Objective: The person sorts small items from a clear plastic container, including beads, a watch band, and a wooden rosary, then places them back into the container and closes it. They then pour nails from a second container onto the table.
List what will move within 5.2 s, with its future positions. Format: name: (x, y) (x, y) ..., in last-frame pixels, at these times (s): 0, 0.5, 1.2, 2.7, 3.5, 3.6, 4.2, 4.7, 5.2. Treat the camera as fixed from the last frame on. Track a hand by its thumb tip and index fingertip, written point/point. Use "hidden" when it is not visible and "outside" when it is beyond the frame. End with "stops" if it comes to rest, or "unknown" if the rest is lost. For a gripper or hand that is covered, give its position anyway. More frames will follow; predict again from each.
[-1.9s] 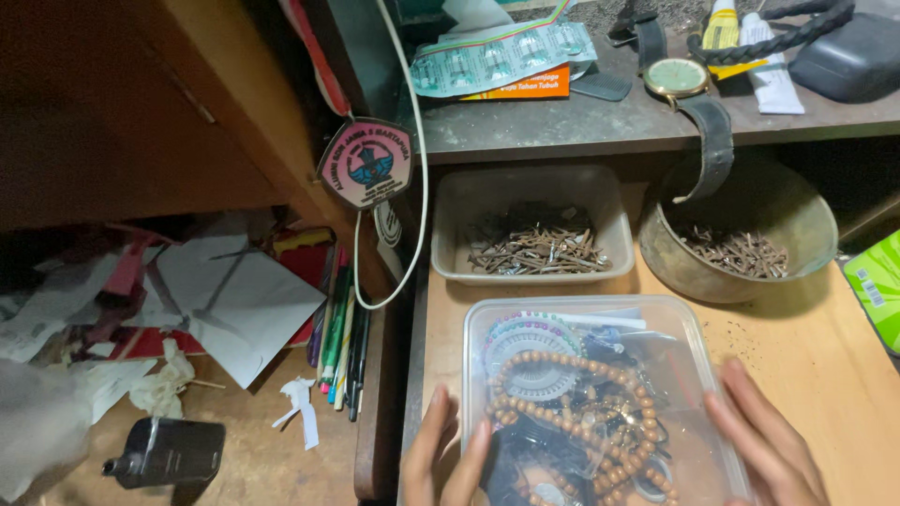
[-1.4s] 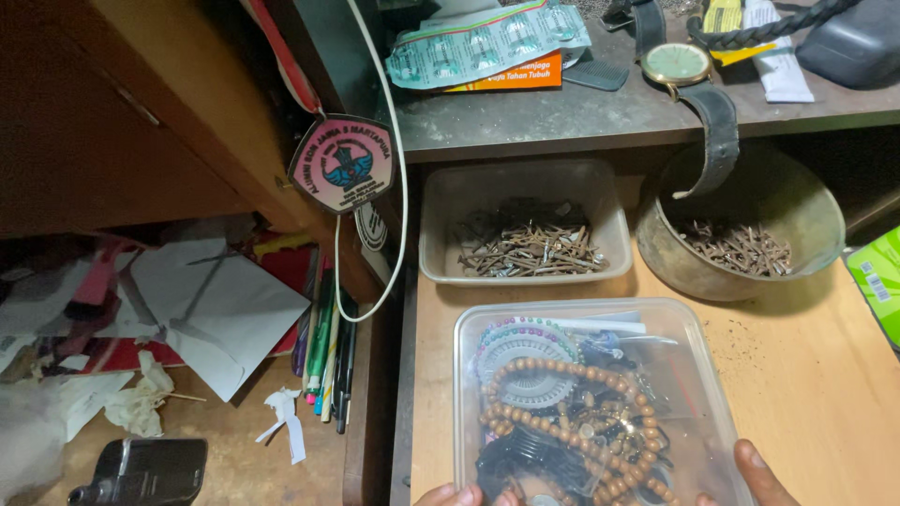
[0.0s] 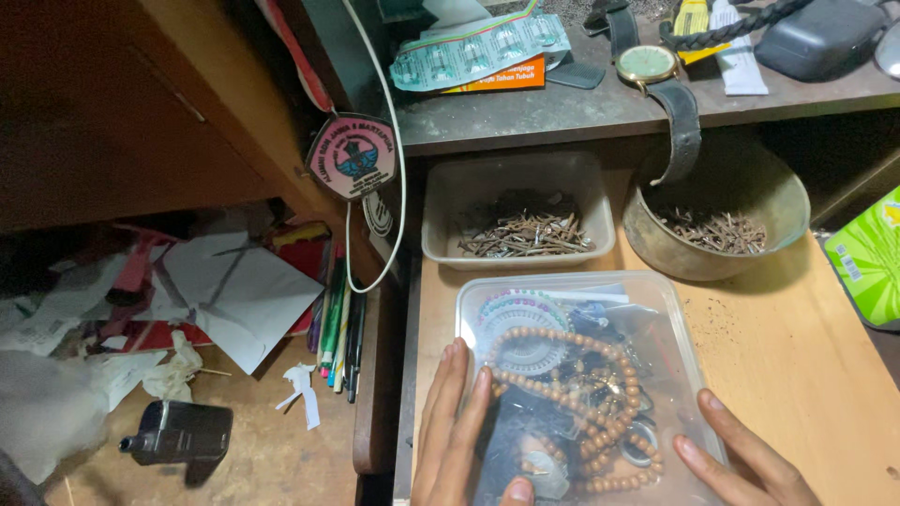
clear lidded box of beads and jewelry: (579, 391) (619, 401) (628, 416) (600, 383) (610, 394) (609, 398) (621, 427) (648, 437) (653, 426)
left hand: (527, 464)/(481, 370) (586, 482)/(525, 371) (590, 390)/(569, 307) (571, 378)/(570, 304) (568, 380)/(564, 306) (567, 382)/(563, 309) (555, 427)/(531, 347) (604, 491)/(520, 408) (622, 382)/(586, 300)
right hand: (709, 476)/(684, 445) (757, 495)/(730, 445) (611, 427)/(615, 281) (613, 412)/(604, 281) (611, 404)/(596, 284) (614, 408)/(596, 285) (634, 384)/(604, 278) (703, 393)/(696, 306) (655, 437)/(675, 301)

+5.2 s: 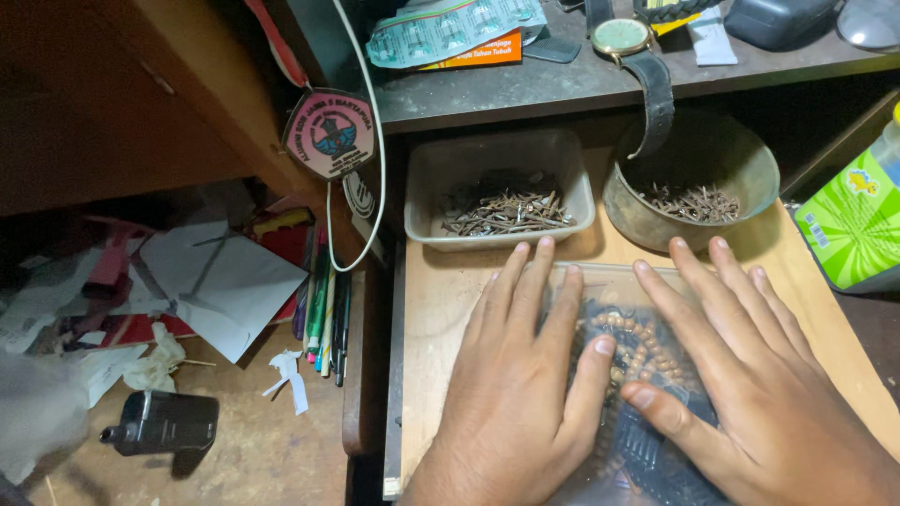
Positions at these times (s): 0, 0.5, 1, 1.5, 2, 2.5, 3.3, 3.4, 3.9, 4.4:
clear lidded box of beads and jewelry: (633, 387) (628, 368) (628, 382) (639, 412) (646, 405) (644, 393) (622, 387) (621, 401) (636, 388) (641, 382)
left hand: (603, 346)/(567, 268) (602, 346)/(570, 259) (602, 353)/(550, 265) (558, 444)/(492, 393) (597, 370)/(538, 286) (607, 365)/(555, 274) (546, 442)/(484, 366) (541, 462)/(480, 389) (593, 358)/(538, 273) (595, 362)/(548, 268)
right hand: (636, 398)/(653, 265) (620, 397)/(640, 262) (625, 390)/(633, 264) (671, 397)/(675, 282) (653, 402)/(673, 272) (632, 443)/(656, 287) (675, 431)/(707, 319) (638, 439)/(651, 325) (650, 409)/(681, 272) (641, 417)/(654, 294)

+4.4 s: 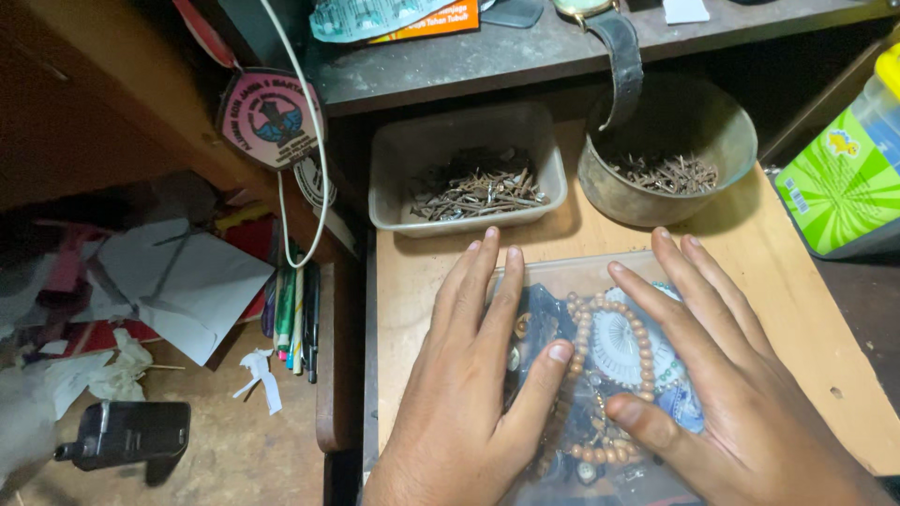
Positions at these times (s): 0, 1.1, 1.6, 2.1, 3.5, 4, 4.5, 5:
clear lidded box of beads and jewelry: (607, 372) (589, 409) (694, 371) (799, 339) (695, 306) (792, 327) (792, 327) hidden
open translucent rectangular plastic tub: (468, 170) (468, 170) (468, 170) (468, 170) (468, 170) (468, 170) (468, 170) (459, 197)
pile of long rusty nails: (477, 191) (477, 191) (477, 191) (477, 191) (477, 191) (477, 191) (477, 191) (464, 220)
left hand: (561, 352)/(510, 254) (517, 411)/(458, 291) (551, 441)/(494, 314) (753, 467)/(580, 290) (612, 401)/(545, 323) (577, 425)/(574, 425) (421, 315)/(427, 257) (395, 270)/(381, 227)
right hand: (611, 408)/(623, 276) (705, 384)/(712, 265) (738, 421)/(766, 319) (863, 366)/(899, 273) (814, 273)/(812, 222) (756, 342)/(766, 283) (538, 376)/(511, 303) (510, 279)/(503, 230)

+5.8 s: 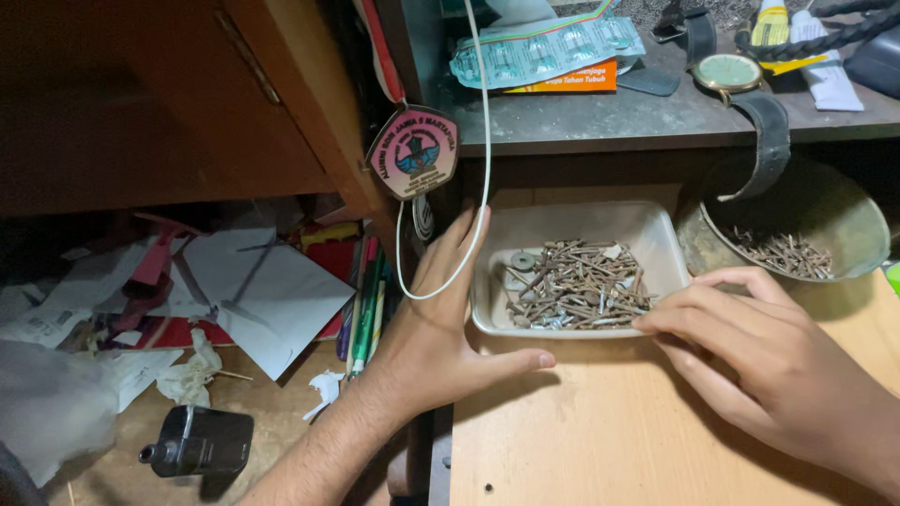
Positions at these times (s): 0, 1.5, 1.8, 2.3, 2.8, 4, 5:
open translucent rectangular plastic tub: (577, 271) (580, 270) (581, 266) (580, 264) (583, 264) (596, 275) (599, 274)
pile of long rusty nails: (577, 287) (580, 280) (580, 274) (577, 268) (579, 266) (582, 294) (591, 307)
left hand: (547, 368)/(477, 207) (529, 348)/(472, 199) (537, 366)/(470, 195) (537, 364)/(471, 191) (543, 369)/(476, 198) (549, 369)/(540, 254) (543, 362)/(547, 267)
right hand: (669, 358)/(649, 329) (676, 306)/(683, 287) (672, 300)/(679, 281) (670, 305)/(680, 280) (668, 304)/(682, 275) (676, 319)/(677, 282) (678, 311)/(682, 275)

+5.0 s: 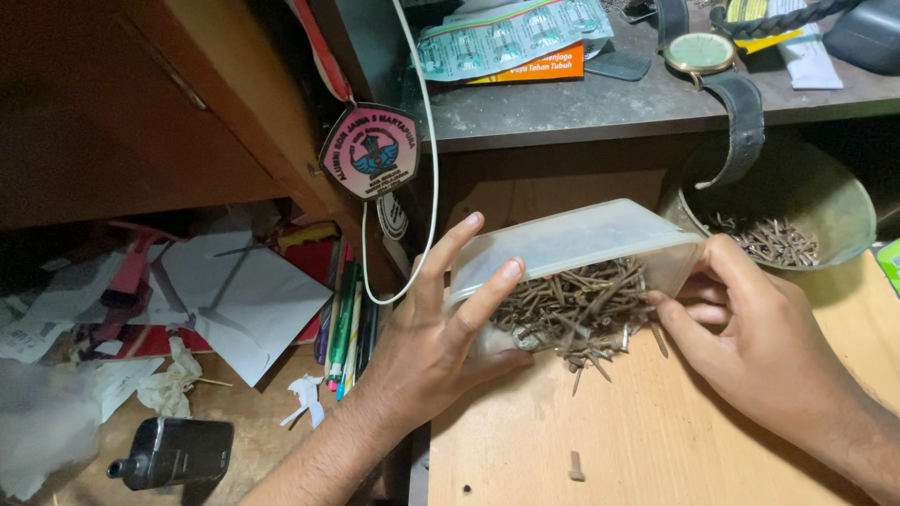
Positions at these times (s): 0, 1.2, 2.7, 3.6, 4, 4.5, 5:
pile of long rusty nails: (571, 306) (585, 311) (592, 332) (585, 354) stops
left hand: (527, 363)/(521, 269) (541, 396)/(520, 267) (476, 326)/(471, 239) (489, 316)/(474, 224) (490, 319)/(475, 221) (446, 320)/(458, 272) (451, 312)/(453, 273)
right hand: (661, 308)/(664, 271) (663, 308)/(675, 288) (661, 299)/(685, 276) (676, 302)/(691, 281) stops

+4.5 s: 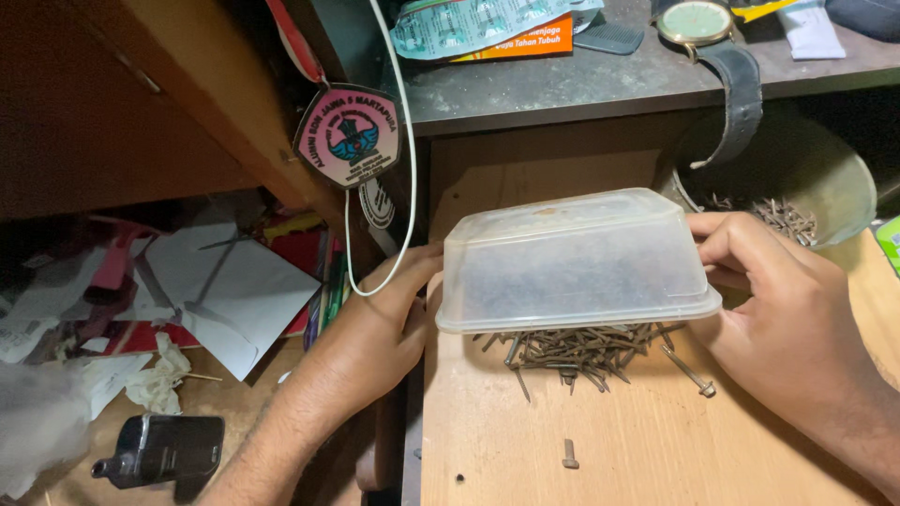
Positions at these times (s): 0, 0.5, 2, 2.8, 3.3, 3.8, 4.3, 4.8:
open translucent rectangular plastic tub: (574, 261) (573, 264) (546, 206) (527, 222) (532, 194) (521, 172) stops
left hand: (435, 309)/(446, 260) (441, 301)/(441, 260) (425, 268)/(430, 247) (434, 271)/(410, 226) (441, 256)/(437, 235) (482, 291)/(468, 233) (495, 309)/(479, 262) (492, 319)/(487, 272)
right hand: (668, 291)/(692, 263) (661, 291)/(688, 266) (683, 266)/(710, 201) (672, 272)/(661, 225) (644, 284)/(644, 203) (610, 295)/(618, 193) (598, 304)/(587, 226) (587, 298)/(590, 203)

